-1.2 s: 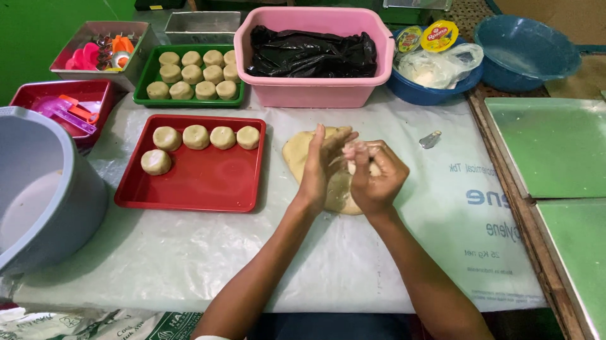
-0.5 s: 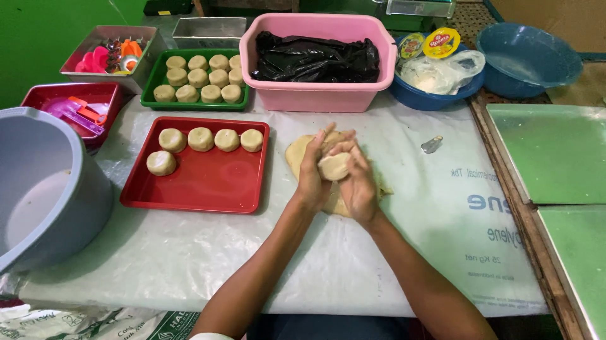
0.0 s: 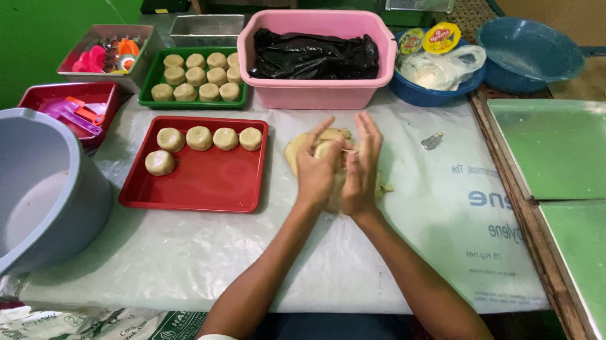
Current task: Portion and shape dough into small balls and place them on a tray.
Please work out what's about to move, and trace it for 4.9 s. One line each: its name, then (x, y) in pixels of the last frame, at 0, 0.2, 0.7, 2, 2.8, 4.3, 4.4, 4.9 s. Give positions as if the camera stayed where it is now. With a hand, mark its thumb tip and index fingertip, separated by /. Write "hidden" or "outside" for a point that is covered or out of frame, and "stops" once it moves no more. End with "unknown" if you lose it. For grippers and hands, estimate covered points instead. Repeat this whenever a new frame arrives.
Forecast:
small dough piece: (326, 153) (314, 156) (329, 148) (369, 157) (333, 167) (311, 179) (313, 178) (332, 172)
left hand: (342, 140)/(330, 117) (321, 126)/(317, 109) (283, 115)/(320, 111) (314, 133)/(329, 131) (322, 142)/(344, 133) (261, 116)/(299, 102) (269, 124)/(309, 102) (304, 148)/(310, 105)
right hand: (355, 153)/(355, 116) (383, 148)/(374, 121) (322, 165)/(337, 126) (363, 155)/(367, 121) (337, 169)/(329, 146) (310, 188)/(302, 143) (307, 195)/(303, 142) (336, 178)/(334, 128)

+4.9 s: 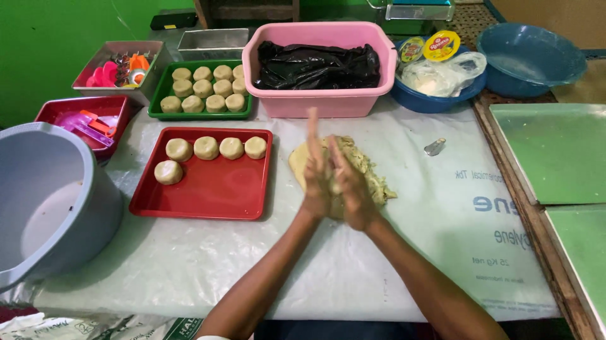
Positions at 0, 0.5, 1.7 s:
small dough piece: (332, 177) (365, 190) (328, 175)
left hand: (305, 153)/(311, 112) (351, 197)/(351, 126) (299, 130)/(291, 95)
right hand: (335, 181)/(334, 133) (393, 145)/(373, 110) (338, 183)/(330, 133)

